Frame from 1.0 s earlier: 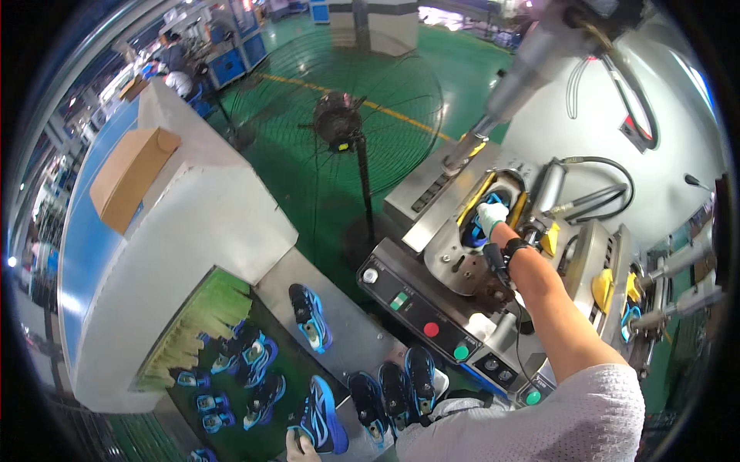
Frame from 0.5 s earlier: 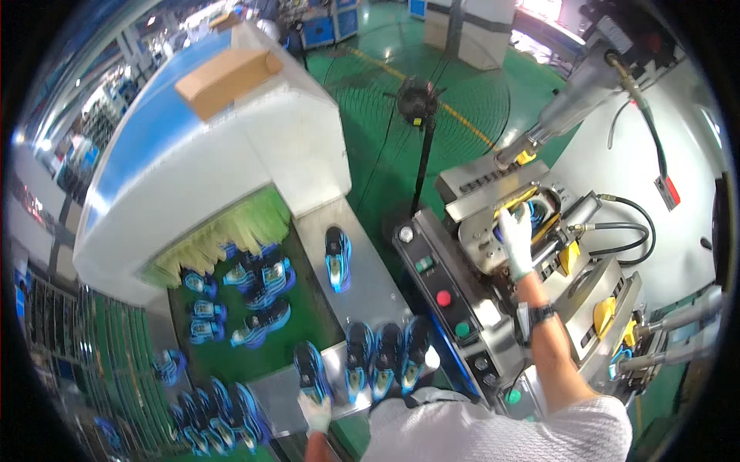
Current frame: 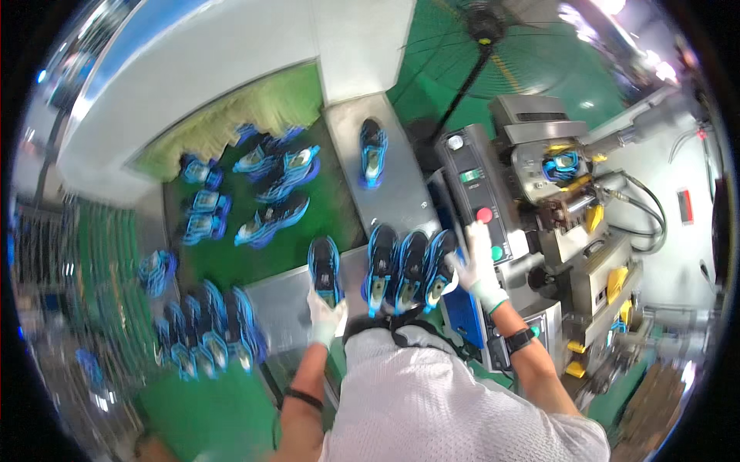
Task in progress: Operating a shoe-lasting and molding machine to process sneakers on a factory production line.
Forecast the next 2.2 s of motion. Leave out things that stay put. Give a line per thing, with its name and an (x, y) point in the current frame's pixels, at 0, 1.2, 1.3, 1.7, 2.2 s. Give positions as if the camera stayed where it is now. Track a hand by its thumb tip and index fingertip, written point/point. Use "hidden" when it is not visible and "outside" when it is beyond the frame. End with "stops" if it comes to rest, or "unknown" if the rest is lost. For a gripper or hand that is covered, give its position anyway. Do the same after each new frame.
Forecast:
black and blue sneaker: (325, 271) (489, 409) (487, 443) outside outside
black and blue sneaker: (438, 268) (466, 436) outside outside outside
left hand: (345, 302)/(314, 285) (453, 407)/(466, 387) (459, 433)/(471, 419) outside outside
right hand: (448, 259)/(469, 227) (463, 453)/(472, 451) outside outside outside

